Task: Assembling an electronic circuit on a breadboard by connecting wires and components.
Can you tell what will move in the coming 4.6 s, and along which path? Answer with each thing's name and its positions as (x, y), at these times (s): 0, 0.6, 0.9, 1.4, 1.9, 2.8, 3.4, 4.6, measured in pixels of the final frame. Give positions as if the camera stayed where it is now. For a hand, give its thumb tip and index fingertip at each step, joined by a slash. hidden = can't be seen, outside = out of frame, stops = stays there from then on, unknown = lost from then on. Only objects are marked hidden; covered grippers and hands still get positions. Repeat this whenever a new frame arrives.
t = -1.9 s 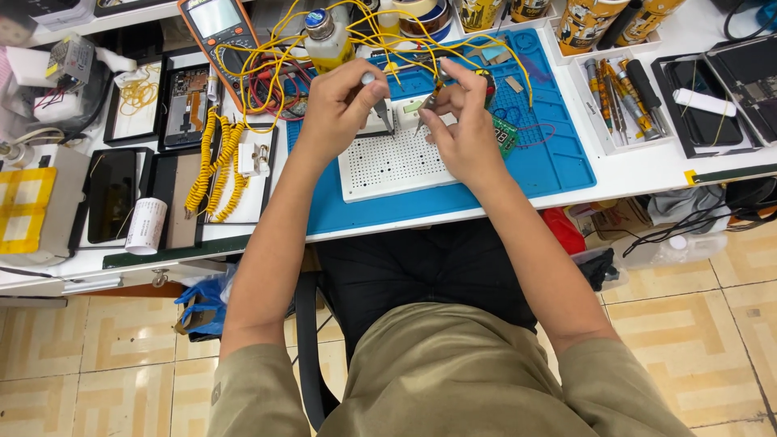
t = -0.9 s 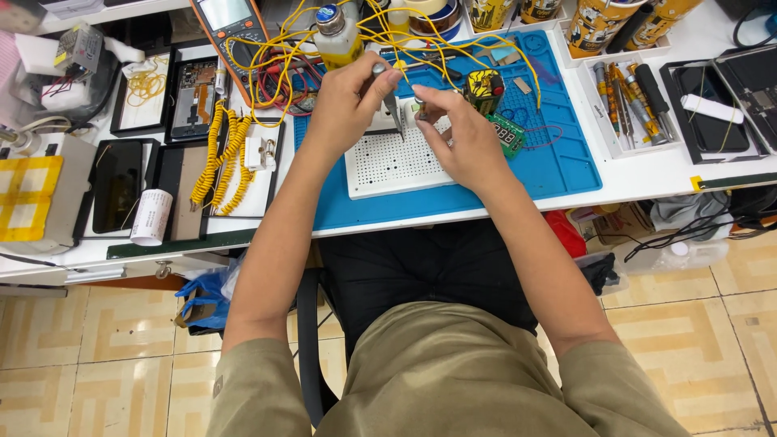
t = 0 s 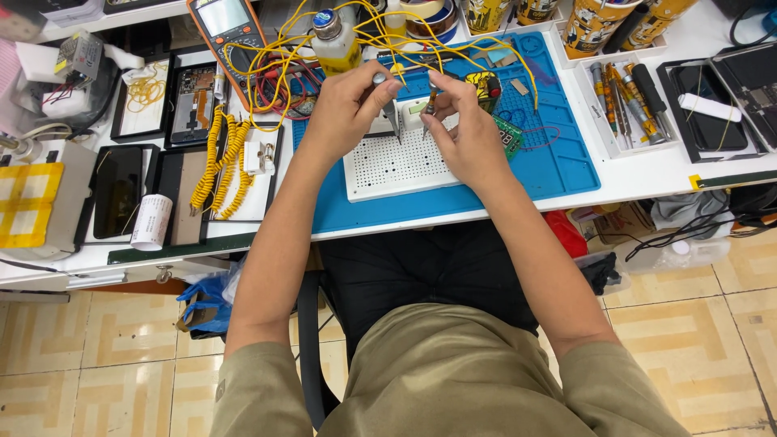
silver precision screwdriver: (390, 110) (398, 114) (397, 114) (401, 118) (406, 107) (404, 115) stops
left hand: (397, 84)/(387, 93) (412, 93)/(404, 99) (408, 93)/(402, 95) (420, 110)/(422, 100) (408, 85)/(418, 65) (406, 92)/(415, 61) (401, 89)/(414, 64) (393, 80)/(405, 68)
right hand: (425, 121)/(436, 74) (424, 118)/(424, 79) (427, 115)/(422, 89) (431, 111)/(429, 70) (428, 115)/(427, 71) (432, 116)/(428, 73) (435, 115)/(429, 79) (432, 116)/(425, 71)

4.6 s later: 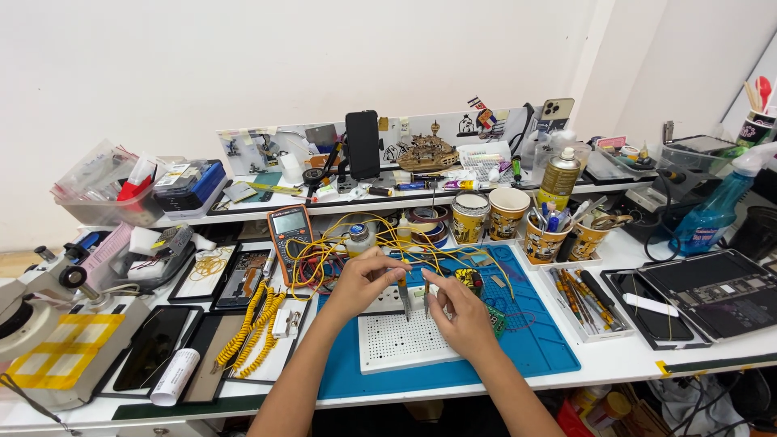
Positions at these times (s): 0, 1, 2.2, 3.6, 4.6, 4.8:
left hand: (402, 272)/(410, 266) (404, 277)/(410, 271) (408, 278)/(411, 268) (410, 290)/(417, 267) (397, 293)/(416, 253) (413, 299)/(417, 254)
right hand: (430, 300)/(424, 269) (428, 301)/(420, 276) (427, 299)/(428, 266) (421, 305)/(432, 266) (415, 314)/(418, 272) (425, 303)/(446, 258)

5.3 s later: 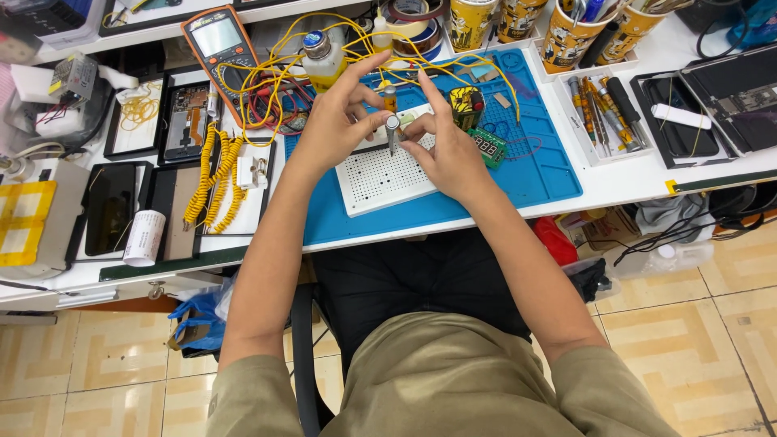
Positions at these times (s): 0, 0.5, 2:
orange and black precision screwdriver: (407, 131) (416, 120) (426, 116)
left hand: (390, 116)/(388, 53) (392, 119)/(402, 81) (395, 115)/(395, 75)
right hand: (402, 146)/(425, 74) (411, 134)/(410, 83) (417, 133)/(426, 82)

